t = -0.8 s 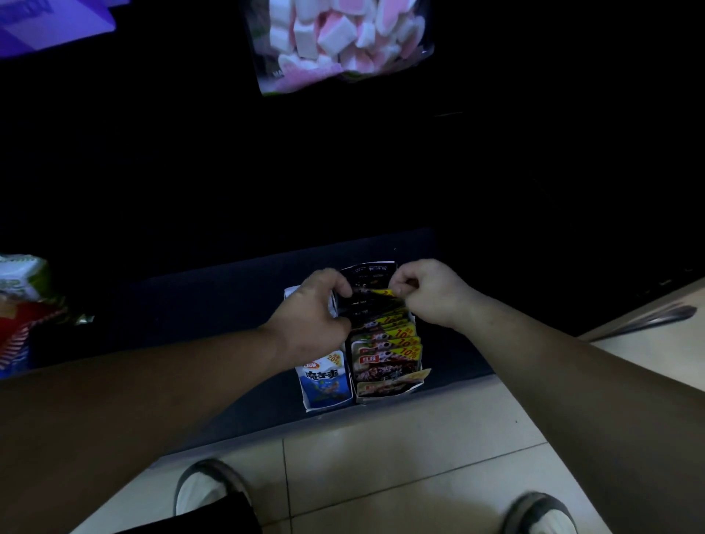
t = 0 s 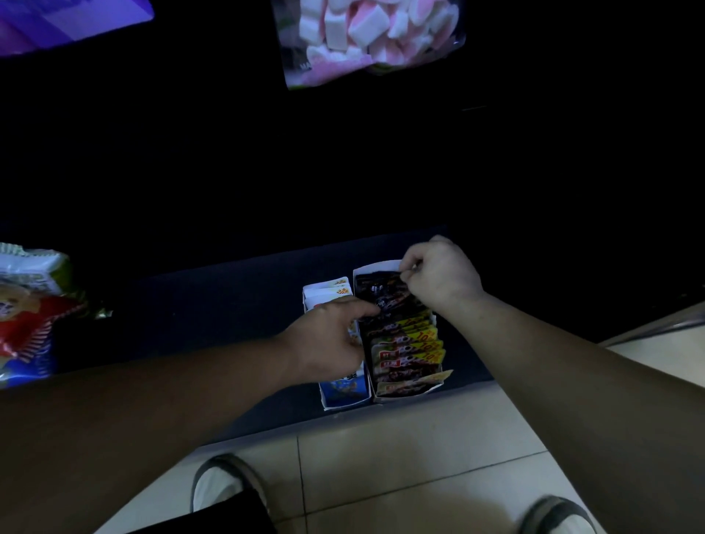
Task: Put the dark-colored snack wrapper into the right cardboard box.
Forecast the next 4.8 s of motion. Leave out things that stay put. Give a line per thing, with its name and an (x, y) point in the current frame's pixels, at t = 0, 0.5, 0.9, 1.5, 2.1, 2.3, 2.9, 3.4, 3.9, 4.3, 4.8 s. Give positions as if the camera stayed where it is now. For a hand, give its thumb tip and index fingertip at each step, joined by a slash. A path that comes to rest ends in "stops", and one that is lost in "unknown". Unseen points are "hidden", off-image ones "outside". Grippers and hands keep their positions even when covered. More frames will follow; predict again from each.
dark snack packet: (382, 287) (393, 261) (416, 227) (434, 424) (421, 426) (433, 421) (422, 393) (401, 375) (400, 382) (399, 380) (411, 386)
left hand: (356, 341)/(379, 303) (352, 317)/(364, 287) (368, 302)/(352, 254) (401, 346)/(414, 317) (392, 357)/(410, 332) (397, 357)/(404, 312) (369, 350)/(365, 283) (345, 395)/(357, 353) (359, 411)/(370, 382) (344, 416)/(353, 380) (355, 405)/(340, 345)
right hand: (404, 272)/(399, 270) (424, 238)/(425, 238) (495, 210)/(504, 209) (444, 363)/(446, 327) (428, 378)/(421, 298) (433, 364)/(460, 321) (465, 366)/(434, 338) (441, 355)/(399, 340) (428, 376)/(411, 356) (414, 356)/(410, 334) (421, 366)/(427, 387)

